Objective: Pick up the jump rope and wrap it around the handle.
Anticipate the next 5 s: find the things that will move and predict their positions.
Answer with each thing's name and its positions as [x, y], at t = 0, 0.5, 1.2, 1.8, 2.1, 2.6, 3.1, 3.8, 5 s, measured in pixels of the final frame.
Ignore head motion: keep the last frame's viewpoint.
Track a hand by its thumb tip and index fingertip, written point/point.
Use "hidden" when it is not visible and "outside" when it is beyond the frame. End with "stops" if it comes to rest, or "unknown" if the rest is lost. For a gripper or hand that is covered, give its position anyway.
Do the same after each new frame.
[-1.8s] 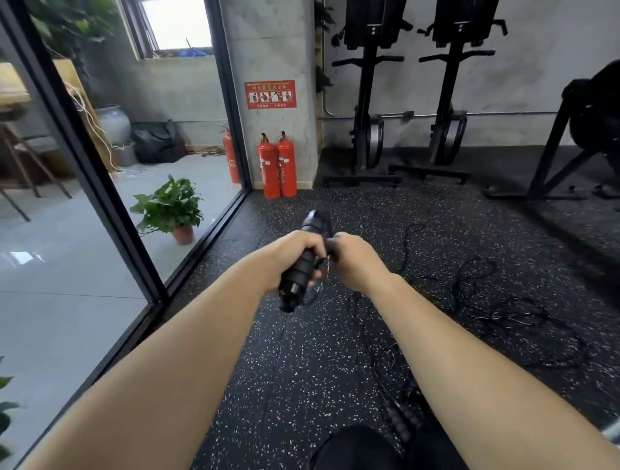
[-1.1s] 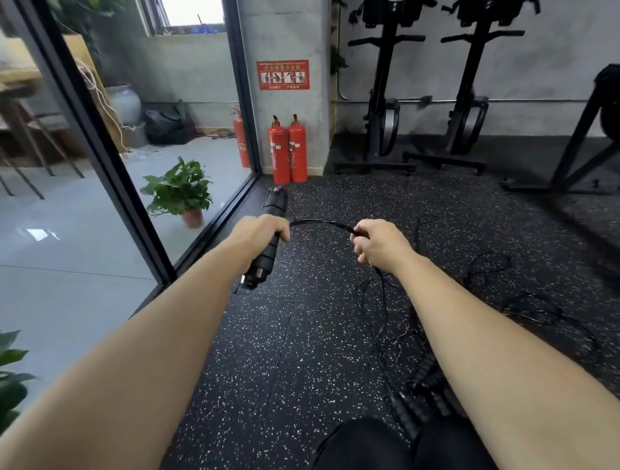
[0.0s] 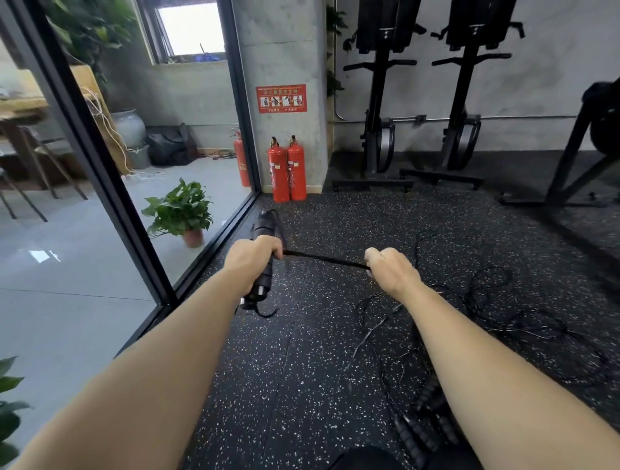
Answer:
black jump rope with foam handles: [262, 262] [306, 270] [269, 264] [310, 273] [297, 272] [282, 277] [308, 281] [306, 286] [272, 304]
left hand: [281, 256]/[273, 259] [324, 270]/[320, 271] [291, 261]/[282, 263] [335, 273]/[334, 274] [322, 274]/[315, 274] [305, 279]/[298, 281] [330, 278]/[322, 276] [331, 288]/[317, 275] [292, 294]/[283, 294]
right hand: [368, 253]/[371, 275] [331, 255]/[337, 264] [359, 252]/[374, 281] [331, 256]/[341, 268] [333, 254]/[359, 284] [336, 242]/[363, 272] [361, 218]/[354, 240] [325, 278]/[333, 284] [361, 200]/[361, 213]

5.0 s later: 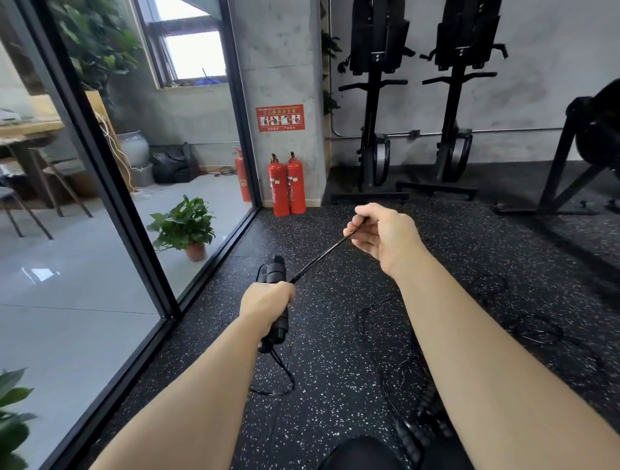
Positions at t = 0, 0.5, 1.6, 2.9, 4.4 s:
black jump rope with foam handles: [274, 304] [271, 308] [294, 278] [287, 274] [260, 253]
left hand: [292, 297]/[284, 297] [288, 300]/[278, 298] [296, 294]/[290, 271] [309, 293]/[292, 271] [255, 266]/[251, 240]
right hand: [352, 209]/[352, 220] [354, 226]/[348, 240] [347, 257]/[333, 256] [356, 220]/[343, 238] [325, 213]/[347, 237]

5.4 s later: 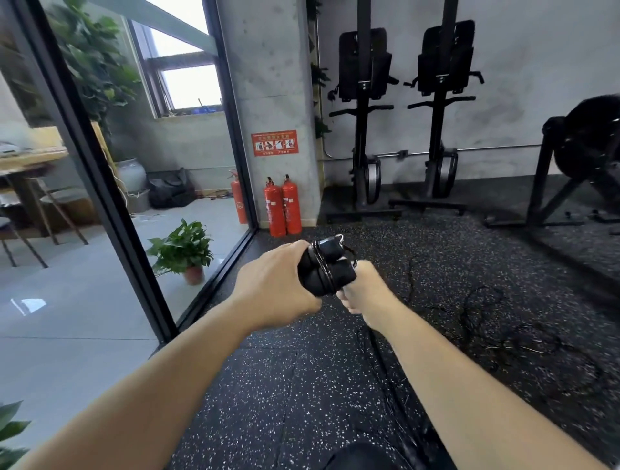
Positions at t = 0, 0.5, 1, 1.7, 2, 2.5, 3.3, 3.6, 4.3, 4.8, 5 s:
black jump rope with foam handles: [312, 272] [279, 253] [307, 274] [344, 293] [339, 277] [318, 279] [340, 292] [342, 297] [329, 304] [371, 337] [374, 340]
left hand: [317, 297]/[309, 270] [296, 274]/[281, 260] [309, 274]/[299, 256] [347, 309]/[345, 280] [348, 299]/[334, 277] [341, 304]/[325, 298] [353, 307]/[334, 288] [349, 313]/[335, 307] [328, 314]/[317, 310] [361, 340]/[361, 328] [362, 344]/[363, 332]
right hand: [338, 276]/[338, 283] [331, 280]/[330, 303] [314, 218]/[338, 234] [335, 242]/[360, 263] [356, 271]/[358, 274] [335, 288]/[340, 304] [348, 291]/[340, 301] [351, 292]/[358, 310] [352, 298]/[368, 315] [360, 295]/[390, 313] [362, 301]/[384, 324]

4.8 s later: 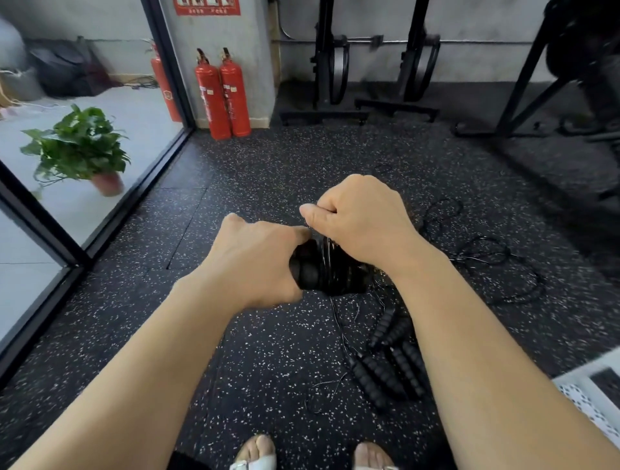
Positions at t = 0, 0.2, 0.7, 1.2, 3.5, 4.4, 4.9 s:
black jump rope with foam handles: [315, 266] [321, 269] [335, 277] [337, 265] [311, 221] [274, 206] [281, 200]
left hand: [300, 269]/[302, 251] [301, 275]/[304, 258] [312, 282]/[315, 266] [319, 286]/[328, 258] [305, 251]/[294, 230] [301, 240]/[268, 226] [301, 235]/[279, 201]
right hand: [301, 199]/[348, 228] [303, 208]/[338, 245] [310, 214]/[335, 241] [304, 222]/[327, 239] [327, 242]/[322, 247] [276, 201]/[275, 228] [288, 195]/[300, 222]

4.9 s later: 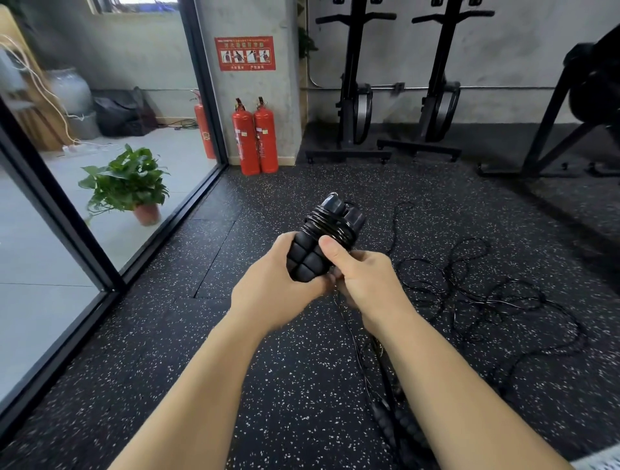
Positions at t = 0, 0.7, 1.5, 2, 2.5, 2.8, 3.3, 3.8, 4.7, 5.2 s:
black jump rope with foam handles: [318, 245] [278, 243] [358, 319] [371, 323] [374, 292] [351, 266] [298, 249] [295, 255] [371, 322] [365, 275]
left hand: [335, 279]/[315, 245] [293, 274]/[276, 258] [328, 315]/[347, 292] [327, 319]/[373, 293] [349, 328]/[367, 262] [340, 307]/[345, 250] [300, 283]/[283, 259] [290, 278]/[267, 267] [335, 346]/[353, 308] [340, 320]/[355, 261]
right hand: [325, 241]/[337, 268] [326, 243]/[336, 278] [342, 238]/[388, 266] [343, 258]/[383, 285] [340, 300]/[354, 310] [350, 293]/[349, 304] [314, 268]/[330, 296] [308, 264]/[340, 287] [343, 262]/[357, 297] [352, 282]/[350, 292]

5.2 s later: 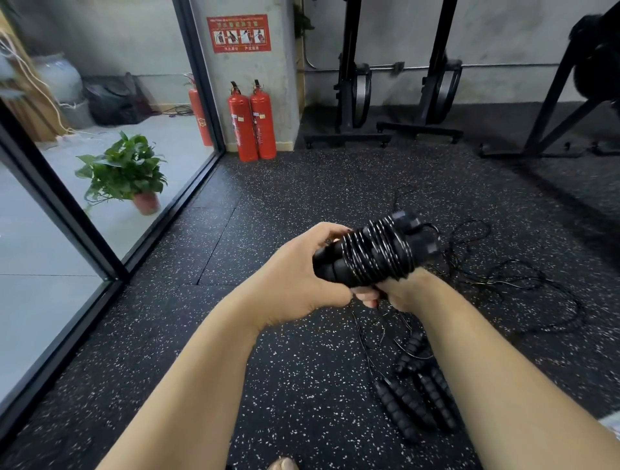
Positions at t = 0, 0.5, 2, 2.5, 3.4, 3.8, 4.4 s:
black jump rope with foam handles: [369, 253] [317, 230] [362, 303] [380, 300] [306, 219] [286, 217] [305, 219]
left hand: [345, 296]/[358, 238] [312, 267]/[298, 256] [337, 305]/[338, 286] [335, 332]/[342, 306] [308, 240]/[335, 237] [288, 233]/[320, 238] [307, 244]/[315, 236]
right hand: [355, 261]/[354, 270] [317, 261]/[320, 282] [339, 257]/[360, 278] [352, 255]/[369, 270] [330, 236]/[345, 270] [335, 257]/[321, 219] [320, 232]/[328, 248]

